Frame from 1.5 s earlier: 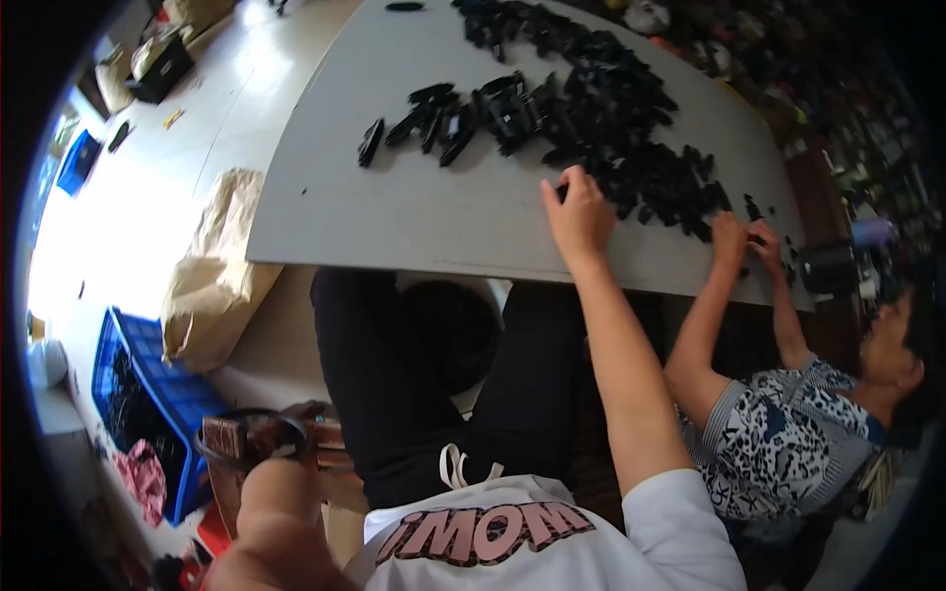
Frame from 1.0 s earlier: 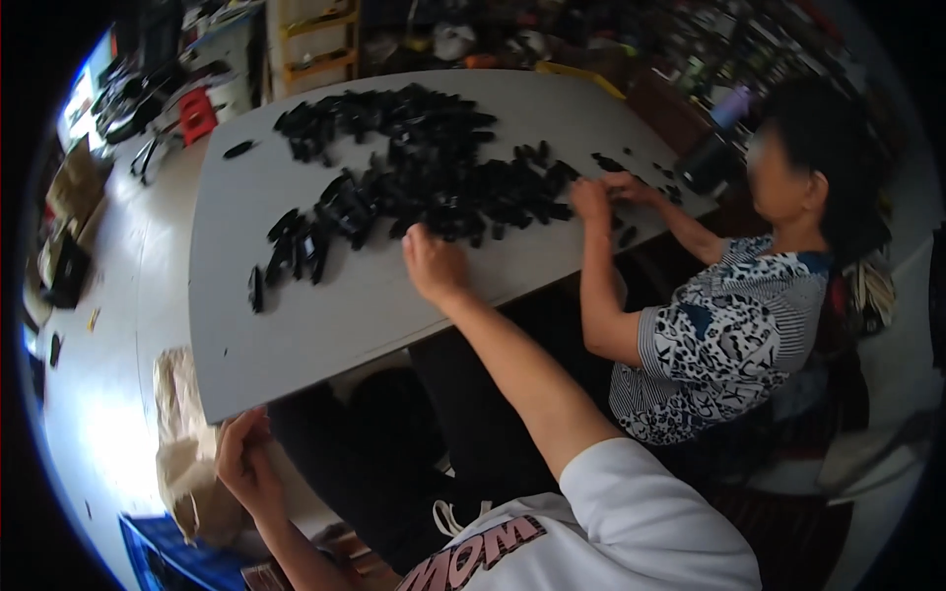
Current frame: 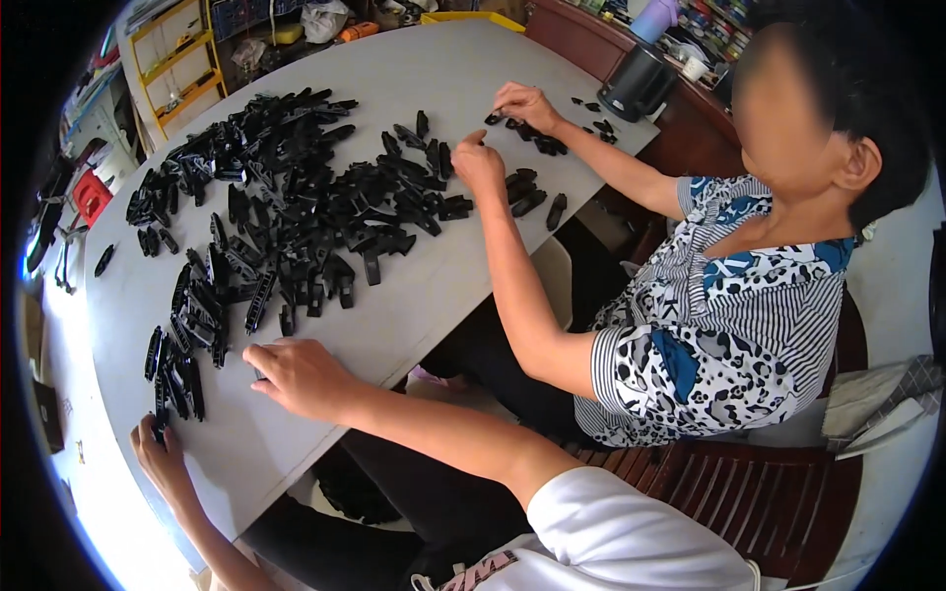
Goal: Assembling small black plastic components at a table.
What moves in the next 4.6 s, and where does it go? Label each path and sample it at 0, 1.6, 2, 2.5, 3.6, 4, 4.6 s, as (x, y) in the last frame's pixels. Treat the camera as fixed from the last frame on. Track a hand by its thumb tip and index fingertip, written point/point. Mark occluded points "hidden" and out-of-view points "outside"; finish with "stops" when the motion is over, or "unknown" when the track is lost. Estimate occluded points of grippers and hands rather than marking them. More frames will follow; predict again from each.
long black plastic shell: (158, 427) (246, 422) (251, 455) (266, 432) hidden hidden hidden
short black plastic cap: (260, 377) (260, 410) (265, 435) (302, 412) hidden hidden hidden
long black plastic shell: hidden hidden hidden hidden hidden (262, 411) (284, 422)
short black plastic cap: hidden hidden hidden hidden hidden (281, 354) (315, 397)
left hand: (160, 429)/(147, 414) (251, 442)/(241, 430) (264, 451)/(252, 445) (274, 448)/(262, 428) (195, 364)/(191, 349) (250, 420)/(237, 398) (282, 440)/(267, 424)
right hand: (255, 384)/(256, 361) (272, 426)/(265, 403) (277, 438)/(268, 416) (307, 425)/(293, 403) (264, 313)/(256, 308) (276, 358)/(273, 343) (315, 406)/(295, 389)

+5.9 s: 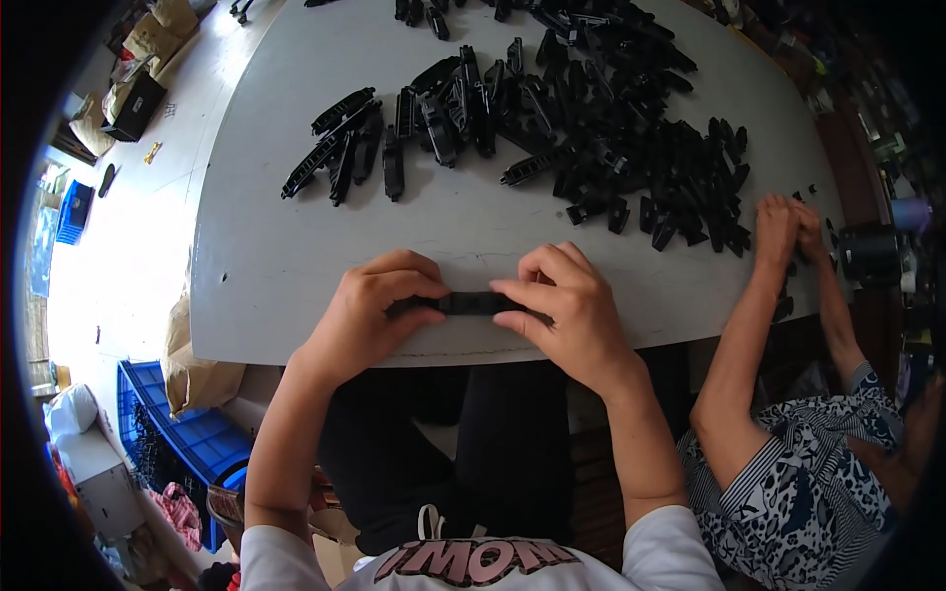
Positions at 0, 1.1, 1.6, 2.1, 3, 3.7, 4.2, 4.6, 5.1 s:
long black plastic shell: (458, 304) (479, 336) (479, 336) hidden hidden hidden hidden hidden hidden
long black plastic shell: hidden (470, 270) (477, 283) (478, 307) hidden hidden hidden hidden hidden
short black plastic cap: hidden (530, 268) (536, 294) (533, 321) hidden hidden hidden hidden hidden
long black plastic shell: (393, 165) (393, 165) (393, 165) (393, 165) (438, 257) (437, 282) (465, 310) stops
short black plastic cap: hidden hidden hidden hidden (613, 237) (498, 295) hidden hidden hidden
long black plastic shell: hidden hidden hidden hidden hidden hidden (459, 170) (464, 235) (450, 262)
short black plastic cap: hidden hidden hidden hidden (566, 207) (566, 207) (550, 233) (543, 238) (505, 265)
left hand: (434, 319)/(442, 288) (461, 290)/(474, 263) (456, 296)/(472, 265) (453, 316)/(469, 286) (417, 272)/(426, 239) (437, 297)/(453, 266) (440, 185)/(461, 164) (437, 279)/(444, 254) (425, 273)/(438, 249)
right hand: (498, 313)/(491, 275) (528, 275)/(531, 243) (521, 305)/(525, 274) (516, 329)/(520, 300) (619, 229)/(608, 205) (497, 298)/(497, 272) (560, 234)/(557, 222) (525, 250)/(516, 223) (494, 280)/(490, 246)

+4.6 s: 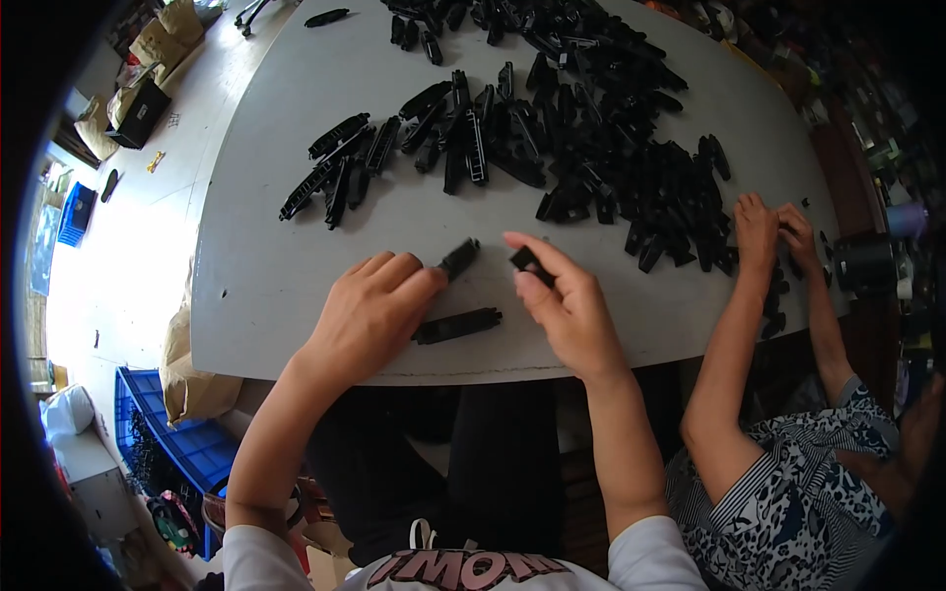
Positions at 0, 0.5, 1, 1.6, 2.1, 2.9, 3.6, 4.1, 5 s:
long black plastic shell: (455, 262) (442, 288) hidden hidden hidden hidden hidden hidden hidden
short black plastic cap: (531, 266) (494, 292) hidden hidden hidden hidden hidden hidden hidden
long black plastic shell: hidden hidden hidden (452, 203) (478, 260) (474, 269) (482, 343) stops
short black plastic cap: hidden hidden hidden (568, 232) (527, 243) (509, 275) hidden hidden hidden
long black plastic shell: hidden hidden hidden hidden hidden (478, 163) (468, 180) (470, 229) (474, 247)
short black plastic cap: hidden hidden hidden hidden hidden (550, 215) (503, 276) (525, 237) (513, 255)
left hand: (428, 304)/(436, 280) (417, 298)/(430, 275) (416, 271)/(439, 236) (430, 219)/(432, 193) (450, 269)/(471, 244) (453, 281)/(456, 261) (456, 196)/(449, 169) (460, 245)/(467, 213) (464, 250)/(476, 225)
right hand: (514, 277)/(505, 251) (484, 306)/(480, 272) (565, 231)/(564, 216) (552, 247)/(559, 230) (528, 258)/(533, 232) (490, 282)/(491, 256) (496, 278)/(496, 260) (524, 237)/(520, 217) (503, 244)/(511, 218)

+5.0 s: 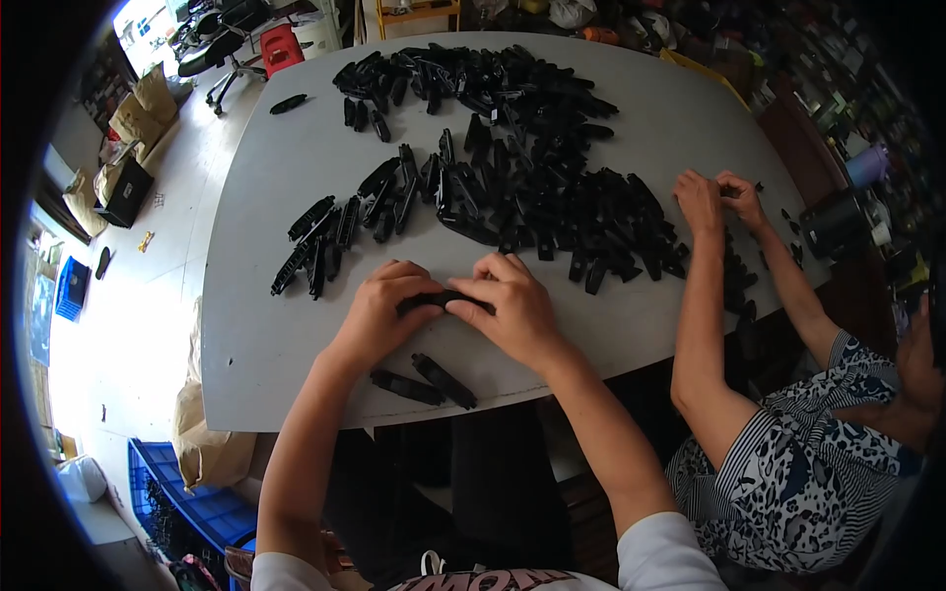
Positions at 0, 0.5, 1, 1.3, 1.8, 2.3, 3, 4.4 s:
long black plastic shell: (430, 300) (456, 317) stops
long black plastic shell: (470, 229) (458, 262) (436, 289) (434, 289) (468, 300) stops
short black plastic cap: hidden (515, 257) (473, 273) (481, 285) hidden hidden hidden hidden
long black plastic shell: hidden hidden hidden hidden hidden (477, 259) (444, 266) (460, 287)
short black plastic cap: hidden hidden hidden hidden hidden (527, 244) (492, 265) hidden
left hand: (429, 303)/(435, 280) (441, 273)/(448, 247) (435, 299)/(444, 278) (432, 299)/(438, 276) (442, 275)/(454, 251) (471, 268)/(484, 247) (437, 278)/(442, 254) (434, 269)/(439, 244)
right hand: (462, 293)/(465, 269) (508, 259)/(515, 237) (470, 290)/(469, 262) (484, 293)/(479, 270) (520, 244)/(533, 222) (506, 244)/(520, 234) (485, 277)/(482, 249) (473, 262)/(473, 237)

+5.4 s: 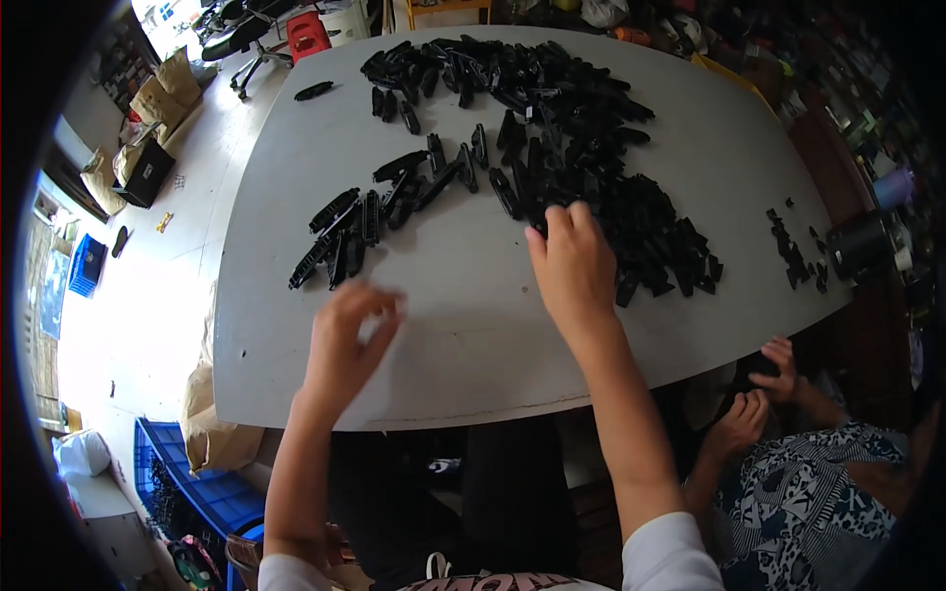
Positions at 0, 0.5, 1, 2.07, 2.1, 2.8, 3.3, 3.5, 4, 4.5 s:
long black plastic shell: hidden (446, 233) (440, 276) (503, 324) stops
short black plastic cap: hidden (515, 242) (488, 271) hidden hidden hidden hidden hidden hidden hidden
long black plastic shell: hidden hidden hidden (448, 263) (445, 259) (476, 282) stops
short black plastic cap: hidden hidden hidden hidden hidden (529, 224) (516, 219) (508, 241) (510, 252) (528, 254)
left hand: (400, 322)/(398, 302) (420, 236)/(425, 218) (435, 296)/(441, 271) (451, 266)/(456, 245) (453, 268)/(457, 245) (459, 252)/(471, 229) (462, 248)/(480, 226) (461, 256)/(468, 230) (465, 261)/(471, 238) (467, 262)/(473, 239)
right hand: (534, 230)/(548, 224) (504, 245)/(504, 223) (484, 287)/(483, 260) (486, 256)/(488, 224) (484, 259)/(484, 227) (519, 234)/(527, 211) (508, 238)/(513, 212) (510, 248)/(509, 224) (508, 261)/(508, 236) (521, 264)/(521, 239)

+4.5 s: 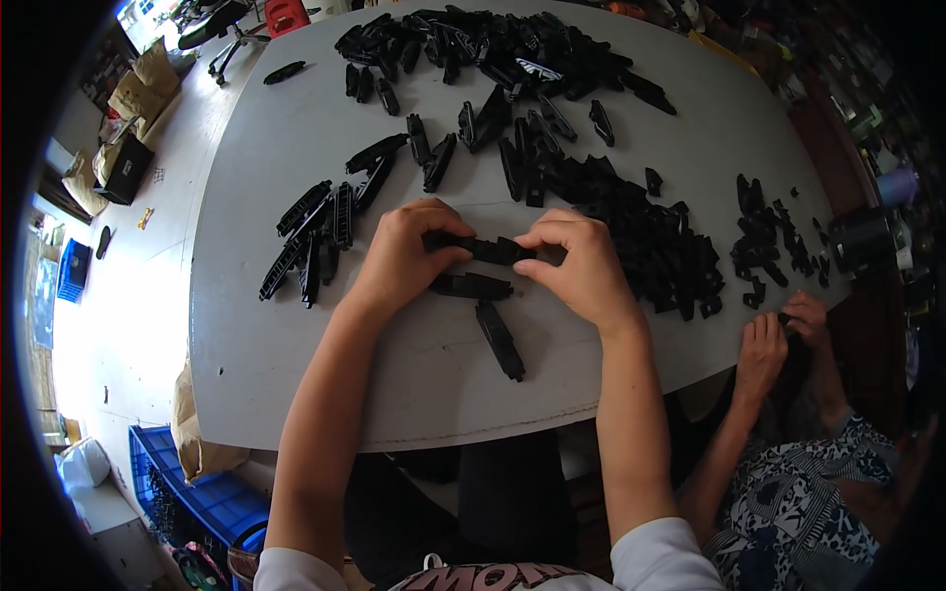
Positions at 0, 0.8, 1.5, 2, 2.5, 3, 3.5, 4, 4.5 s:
long black plastic shell: (464, 245) (479, 262) (479, 262) hidden hidden hidden hidden hidden hidden
short black plastic cap: hidden (525, 195) (503, 231) hidden hidden hidden hidden hidden hidden
long black plastic shell: (439, 163) (439, 163) (439, 163) (439, 163) (448, 167) (495, 299) (474, 313) (496, 353) (496, 353)
short black plastic cap: hidden hidden hidden (625, 301) (616, 296) (546, 313) (523, 318) hidden hidden
left hand: (458, 259)/(465, 234) (471, 233)/(480, 206) (461, 239)/(469, 215) (398, 422)/(412, 378) (440, 182)/(433, 164) (471, 286)/(497, 264) (458, 326)/(461, 303) (507, 158)/(519, 135) (464, 157)/(486, 137)
right hand: (519, 262)/(518, 235) (510, 216)/(519, 189) (492, 237)/(499, 211) (408, 462)/(423, 394) (601, 284)/(625, 280) (532, 316)/(543, 292) (500, 324)/(508, 295) (583, 290)/(600, 268) (615, 282)/(617, 247)

